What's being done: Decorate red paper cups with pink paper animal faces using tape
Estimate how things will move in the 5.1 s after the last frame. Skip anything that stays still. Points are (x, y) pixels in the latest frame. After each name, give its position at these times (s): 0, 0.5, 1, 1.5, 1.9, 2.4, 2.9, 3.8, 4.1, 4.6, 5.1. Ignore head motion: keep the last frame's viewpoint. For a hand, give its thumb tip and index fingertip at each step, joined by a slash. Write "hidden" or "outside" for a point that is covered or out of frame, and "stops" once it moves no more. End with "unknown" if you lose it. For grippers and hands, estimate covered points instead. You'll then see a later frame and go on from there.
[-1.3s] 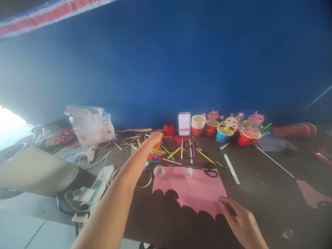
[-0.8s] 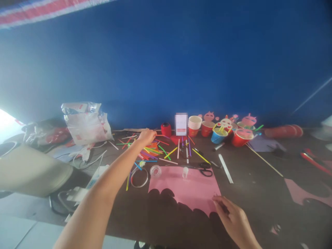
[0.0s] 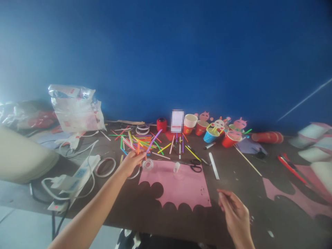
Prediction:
orange straw: (138, 149) (141, 165) (132, 177) (143, 162) (150, 150) (180, 174) (174, 172) (175, 176) (174, 176) (173, 180) (172, 171)
orange straw: (185, 138) (185, 138) (188, 137) (191, 142) (188, 149) (181, 156) (176, 173) (175, 175) (175, 175) (174, 179) (175, 171)
purple straw: (154, 141) (158, 153) (149, 163) (156, 153) (162, 148) (165, 148) stops
left hand: (148, 153)/(147, 158) (150, 169)/(153, 167) (142, 180)/(144, 182) (152, 166)/(154, 165) (154, 157)/(155, 154) (172, 175)/(171, 171) (173, 170)/(172, 166) (169, 164)/(167, 167) (169, 164)/(166, 167) (171, 166)/(166, 168) (173, 165)/(173, 166)
right hand: (220, 195)/(218, 192) (196, 150)/(195, 150) (191, 142)/(192, 143) (196, 153)/(197, 156) (193, 163)/(195, 167) (192, 171)/(192, 168) (185, 184)/(184, 183) (185, 186)/(183, 185) (183, 189)/(182, 187) (182, 191)/(180, 189) (177, 183)/(173, 190)

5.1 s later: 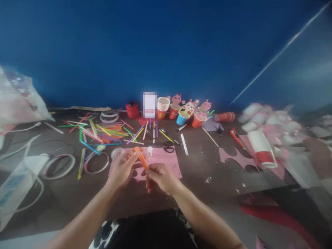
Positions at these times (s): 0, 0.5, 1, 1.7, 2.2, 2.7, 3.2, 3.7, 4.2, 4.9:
left hand: (141, 153)/(142, 154) (142, 151)/(145, 152) (141, 150)/(143, 153) (135, 149)/(140, 151) (133, 146)/(137, 149) (137, 149)/(142, 149) (136, 148)/(144, 147) (138, 149)/(144, 148) (135, 147)/(144, 147) (140, 157)/(145, 149)
right hand: (146, 170)/(143, 176) (143, 167)/(141, 175) (141, 170)/(140, 180) (139, 174)/(137, 181) (139, 176)/(135, 182) (138, 176)/(136, 181) (140, 176)/(136, 180) stops

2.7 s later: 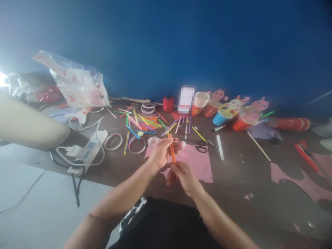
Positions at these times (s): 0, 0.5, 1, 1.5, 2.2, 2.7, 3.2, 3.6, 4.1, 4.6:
left hand: (173, 138)/(177, 139) (172, 138)/(179, 139) (174, 139)/(179, 139) (171, 137)/(180, 139) (175, 147)/(180, 141) (175, 150)/(180, 141) (175, 148)/(180, 139) (176, 143)/(181, 141) stops

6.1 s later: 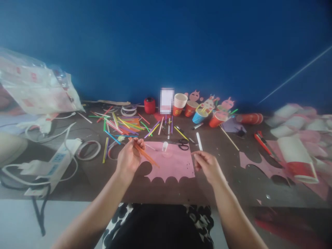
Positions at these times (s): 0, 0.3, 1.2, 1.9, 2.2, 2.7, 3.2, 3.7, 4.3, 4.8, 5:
orange straw: (145, 155) (142, 154) (161, 143) (166, 146) (166, 146) (168, 147) (169, 161) (157, 175) (157, 181) (160, 185) (156, 181)
orange straw: (146, 154) (143, 152) (164, 143) (169, 145) (170, 145) (171, 146) (171, 161) (158, 176) (159, 182) (162, 186) (158, 182)
black-handled scissors: (180, 145) (180, 145) (178, 171) (183, 164) (182, 164) (183, 166) (195, 168) (187, 171) (186, 176) (201, 177) (213, 165)
left hand: (137, 139)/(137, 140) (137, 141)/(137, 142) (148, 132)/(150, 132) (154, 135)/(158, 135) (155, 135)/(158, 135) (156, 136)/(159, 136) (170, 144)/(173, 147) (172, 162)/(174, 171) (175, 170)/(176, 181) (176, 172)/(178, 182) (168, 165)/(171, 173)
right hand: (194, 155)/(191, 155) (188, 147)/(184, 144) (173, 181)/(171, 174) (178, 169)/(175, 171) (177, 168)/(176, 172) (178, 171)/(178, 175) (187, 175)/(189, 175) (186, 180)/(195, 177) (187, 187)/(198, 183) (197, 184)/(206, 186) (211, 175)/(216, 175)

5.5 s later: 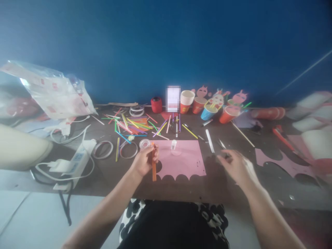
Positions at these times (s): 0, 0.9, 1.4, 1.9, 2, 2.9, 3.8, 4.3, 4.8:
orange straw: (154, 163) (161, 154) (162, 154) (176, 161) (178, 163) (183, 164) (202, 150) (197, 141) (194, 141)
orange straw: (155, 163) (162, 154) (164, 153) (178, 160) (179, 162) (183, 162) (202, 147) (199, 140) (197, 140)
left hand: (156, 146)/(157, 147) (161, 141)/(163, 141) (162, 142)/(164, 140) (173, 151)/(176, 150) (174, 154)/(177, 153) (168, 159)/(170, 159) (162, 164)/(162, 166) (164, 162)/(164, 163) (165, 161)/(164, 162)
right hand: (219, 157)/(221, 153) (187, 153)/(185, 146) (186, 154)/(185, 150) (185, 170)/(185, 177) (189, 172)/(188, 179) (197, 167)/(194, 165) (216, 158)/(215, 155) (209, 147)/(206, 146) (204, 149)/(203, 147)

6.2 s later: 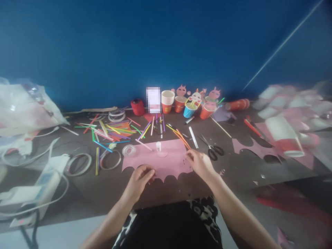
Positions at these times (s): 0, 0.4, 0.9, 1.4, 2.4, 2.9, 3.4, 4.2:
left hand: (155, 170)/(156, 172) (158, 174)/(159, 176) (160, 177)/(161, 177) (159, 177)/(161, 176) (160, 175)/(162, 175) stops
right hand: (188, 155)/(187, 155) (184, 159)/(183, 161) (176, 170)/(176, 169) (173, 172)/(173, 170) (173, 172)/(171, 169) (173, 172)/(171, 170) (172, 173)/(171, 171) (170, 173)/(169, 171)

